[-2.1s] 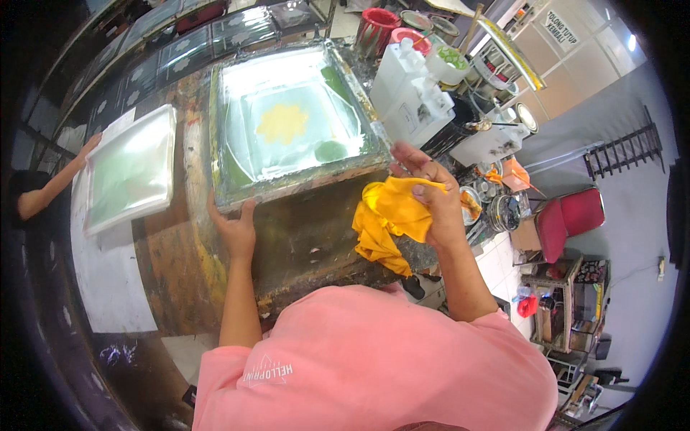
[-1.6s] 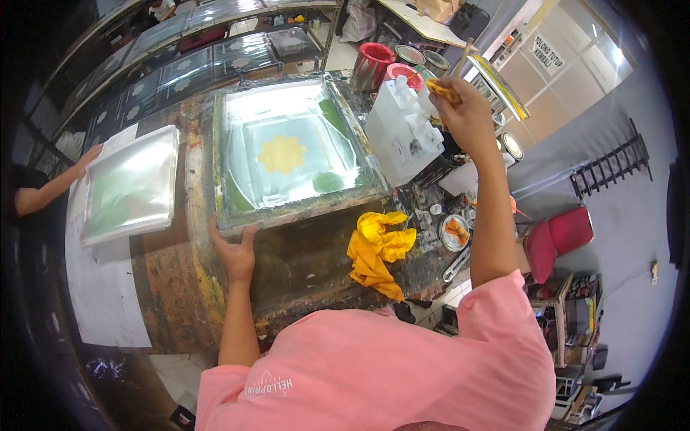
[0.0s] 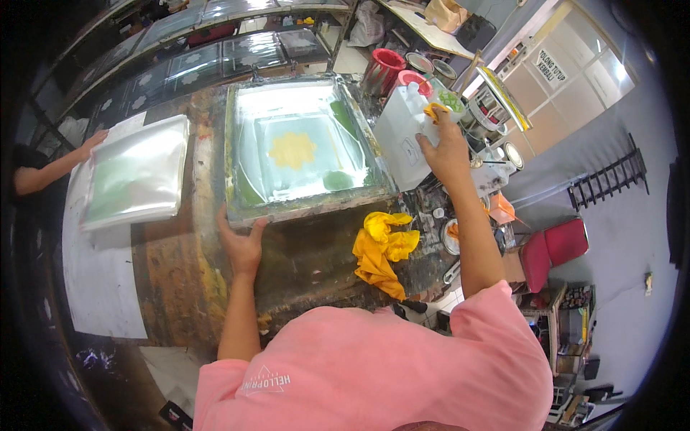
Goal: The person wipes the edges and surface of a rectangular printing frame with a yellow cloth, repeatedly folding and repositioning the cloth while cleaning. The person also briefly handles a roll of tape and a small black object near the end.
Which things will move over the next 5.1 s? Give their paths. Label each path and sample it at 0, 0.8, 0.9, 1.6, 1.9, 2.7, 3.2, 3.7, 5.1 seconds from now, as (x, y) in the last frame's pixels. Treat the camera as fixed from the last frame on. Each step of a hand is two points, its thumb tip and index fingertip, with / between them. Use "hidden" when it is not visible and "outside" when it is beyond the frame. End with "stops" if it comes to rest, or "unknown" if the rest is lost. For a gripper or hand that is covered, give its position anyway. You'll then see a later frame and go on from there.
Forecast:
small yellow cloth: (436, 110) hidden hidden (600, 183) (466, 132) (442, 124) (336, 180) (341, 180) (333, 187)
white plastic jug with label: (410, 145) (573, 237) (572, 238) (537, 171) (440, 176) (417, 158) (423, 158) stops
right hand: (421, 137)/(438, 107) (563, 254)/(566, 244) (560, 255)/(563, 245) (570, 181)/(590, 173) (450, 162)/(469, 129) (447, 129)/(446, 121) (346, 182)/(340, 179) stops

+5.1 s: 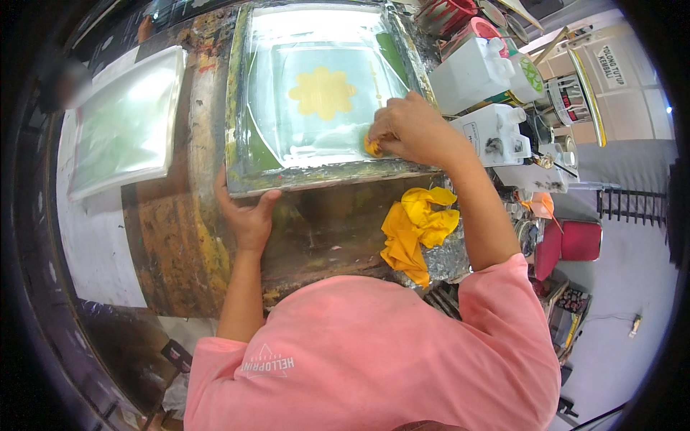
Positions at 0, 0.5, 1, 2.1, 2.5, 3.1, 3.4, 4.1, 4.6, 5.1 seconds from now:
small yellow cloth: (372, 144) (376, 146) (398, 241) hidden hidden (407, 176) (399, 182) (445, 170) (448, 174) (494, 211)
left hand: (278, 192)/(227, 165) (278, 189)/(226, 162) (266, 177)/(220, 157) (259, 187)/(205, 159) (257, 184)/(205, 157) (258, 181)/(207, 157) (257, 181)/(205, 156) (269, 186)/(223, 165) (273, 182)/(230, 163) (270, 177)/(226, 157)
right hand: (388, 140)/(384, 142) (393, 141)/(388, 140) (402, 238)/(392, 230) (397, 142)/(382, 135) (394, 140)/(380, 133) (405, 143)/(391, 135) (402, 149)/(390, 143) (445, 181)/(436, 153) (447, 185)/(448, 134) (492, 209)/(501, 194)

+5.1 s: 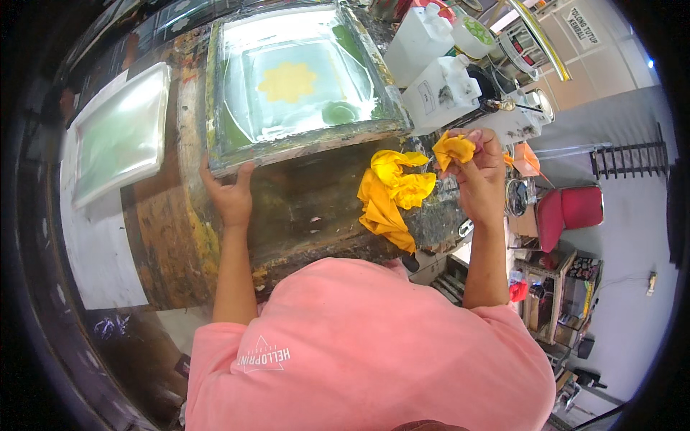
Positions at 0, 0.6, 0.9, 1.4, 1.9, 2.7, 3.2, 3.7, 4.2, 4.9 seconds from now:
small yellow cloth: (453, 150) (450, 172) (435, 175) stops
large yellow cloth: (383, 214) (383, 214) (383, 214) (379, 208) (407, 192) (379, 190) (378, 201) (388, 177) (375, 163) (364, 169)
left hand: (249, 162)/(211, 151) (245, 160)/(207, 151) (244, 160)/(206, 151) (249, 158)/(210, 149) (252, 160)/(213, 149) (254, 160)/(214, 147) (254, 160)/(211, 149) (255, 162)/(215, 148) (259, 169)/(219, 152) (260, 171)/(217, 154)
right hand: (455, 154)/(461, 137) (446, 182)/(457, 160) (443, 184)/(451, 166) (388, 210)/(396, 203) (438, 171)/(425, 161) (412, 154)/(396, 148) (415, 181)/(398, 177) (379, 111)/(376, 101) (352, 105)/(345, 98) (354, 111)/(346, 106)

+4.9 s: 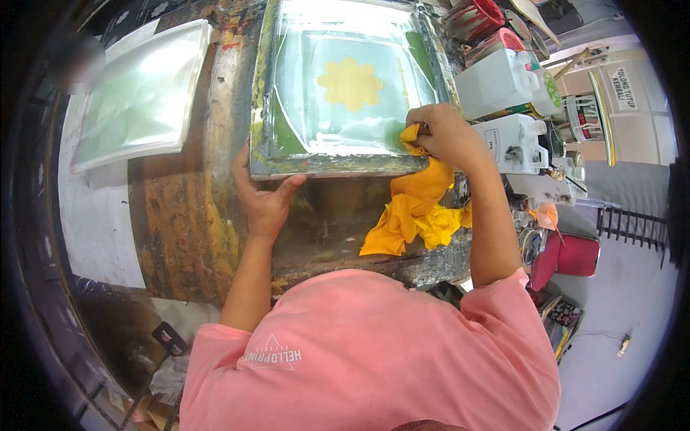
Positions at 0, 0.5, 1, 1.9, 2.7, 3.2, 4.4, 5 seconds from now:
large yellow cloth: (412, 199) (413, 200) (414, 198) (440, 231) (369, 214) (367, 216) (417, 214) (406, 202)
left hand: (303, 177)/(253, 143) (302, 176)/(254, 143) (303, 175)/(254, 141) (296, 169)/(250, 142) (282, 164)/(230, 138) (284, 169)/(230, 141) (297, 175)/(247, 145) (301, 176)/(253, 144)
right hand: (415, 134)/(408, 126) (416, 135)/(407, 126) (414, 134)/(407, 121) (459, 218)/(461, 200) (415, 154)/(406, 143) (410, 138)/(398, 132) (459, 178)/(460, 168) (433, 136)/(426, 122)

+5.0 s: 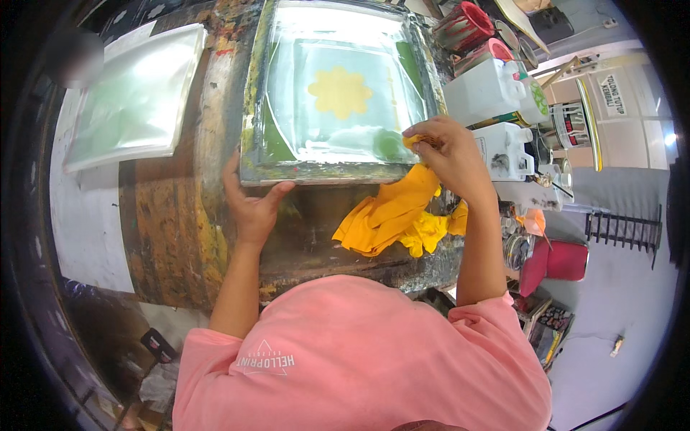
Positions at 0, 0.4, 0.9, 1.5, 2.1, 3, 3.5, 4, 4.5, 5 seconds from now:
large yellow cloth: (392, 209) (391, 208) (395, 205) (396, 203) (398, 205) (389, 227) (408, 204) (401, 208) stops
right hand: (420, 144)/(413, 131) (403, 143)/(400, 142) (402, 143)/(397, 139) (399, 145)/(395, 139) (392, 145)/(395, 141) (401, 212)/(406, 204) (409, 137)/(405, 124) (393, 140)/(390, 133) stops

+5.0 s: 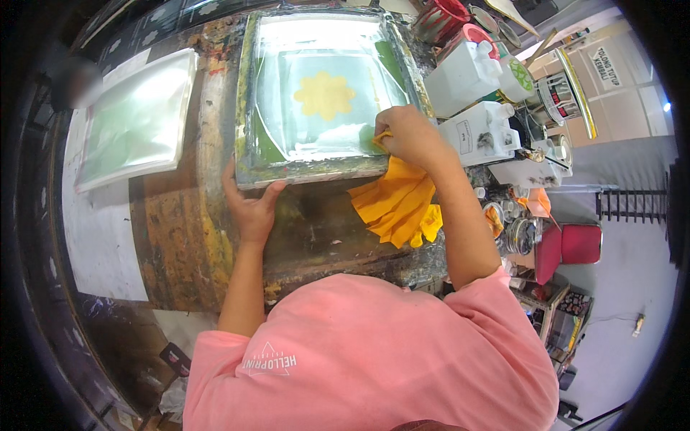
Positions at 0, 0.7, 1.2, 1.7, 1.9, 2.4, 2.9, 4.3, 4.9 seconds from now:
small yellow cloth: (457, 206) (457, 206) (457, 206) (457, 206) (457, 206) (457, 206) (457, 206) (469, 223) (476, 217)
large yellow cloth: (395, 198) (394, 226) (395, 233) (382, 232) (375, 239) (373, 239) (366, 240) (377, 240) (377, 240)
left hand: (282, 181)/(237, 159) (277, 176)/(235, 155) (270, 171)/(229, 155) stops
right hand: (379, 136)/(377, 132) (406, 220)/(405, 206) (412, 237)/(410, 222) (351, 275)/(349, 266) (406, 233)/(408, 225) (408, 239)/(409, 231) (396, 246)/(399, 238) (482, 218)/(476, 221) (488, 227)/(483, 217)

